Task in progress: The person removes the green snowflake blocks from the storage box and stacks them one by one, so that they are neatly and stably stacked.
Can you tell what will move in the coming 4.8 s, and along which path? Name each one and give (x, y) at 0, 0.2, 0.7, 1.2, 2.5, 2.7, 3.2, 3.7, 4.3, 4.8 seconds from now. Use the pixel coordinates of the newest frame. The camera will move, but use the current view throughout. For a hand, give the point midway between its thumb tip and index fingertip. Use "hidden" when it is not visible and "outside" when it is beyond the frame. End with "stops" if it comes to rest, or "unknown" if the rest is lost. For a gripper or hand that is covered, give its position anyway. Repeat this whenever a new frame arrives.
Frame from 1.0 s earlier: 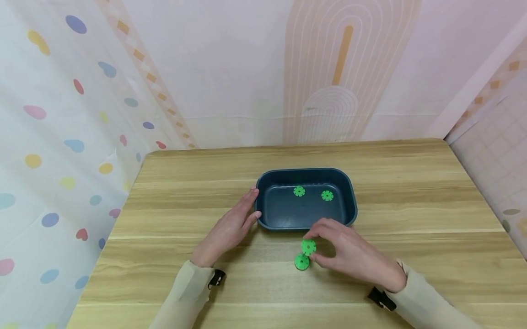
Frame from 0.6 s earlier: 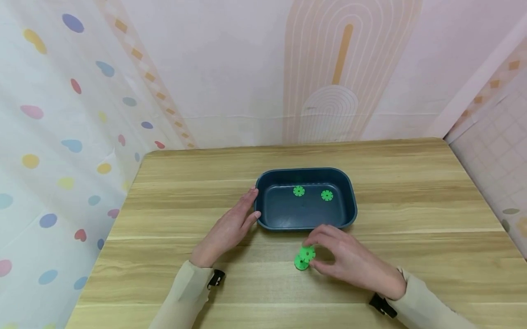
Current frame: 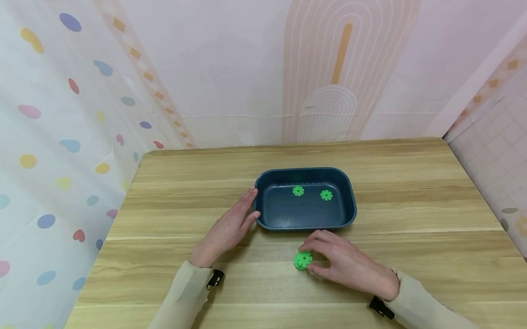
right hand: (291, 259) (289, 260) (288, 261) (288, 262) (288, 262) (287, 262) (287, 258) (287, 242) (284, 217) (285, 203)

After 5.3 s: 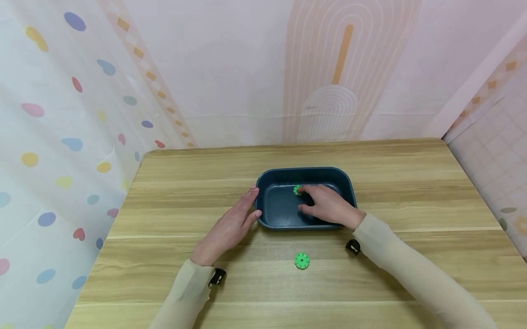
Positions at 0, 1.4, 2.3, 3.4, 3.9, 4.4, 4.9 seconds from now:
green snowflake block: (298, 190) (300, 201) (300, 201) (302, 212) (303, 222) (301, 234) (301, 246)
right hand: (285, 199) (287, 201) (288, 202) (289, 213) (290, 224) (288, 236) (289, 247)

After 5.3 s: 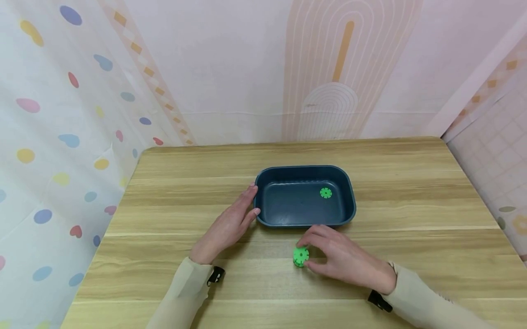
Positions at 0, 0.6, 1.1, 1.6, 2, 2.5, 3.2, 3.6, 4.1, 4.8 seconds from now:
green snowflake block: (326, 193) (326, 193) (326, 193) (326, 193) (326, 193) (326, 193) (326, 193) hidden hidden (307, 200)
right hand: (288, 255) (288, 259) (288, 258) (288, 259) (287, 259) (288, 259) (294, 224) (295, 205) (293, 200) (288, 201)

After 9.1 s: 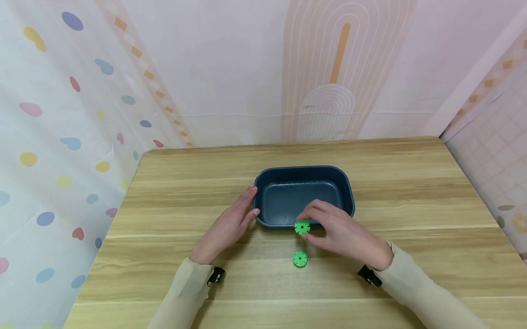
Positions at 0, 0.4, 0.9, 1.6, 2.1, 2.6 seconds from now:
green snowflake block: (302, 227) (302, 238) (299, 248) (301, 257) (301, 258) hidden
right hand: (288, 230) (287, 240) (285, 250) (286, 258) (286, 260) unknown

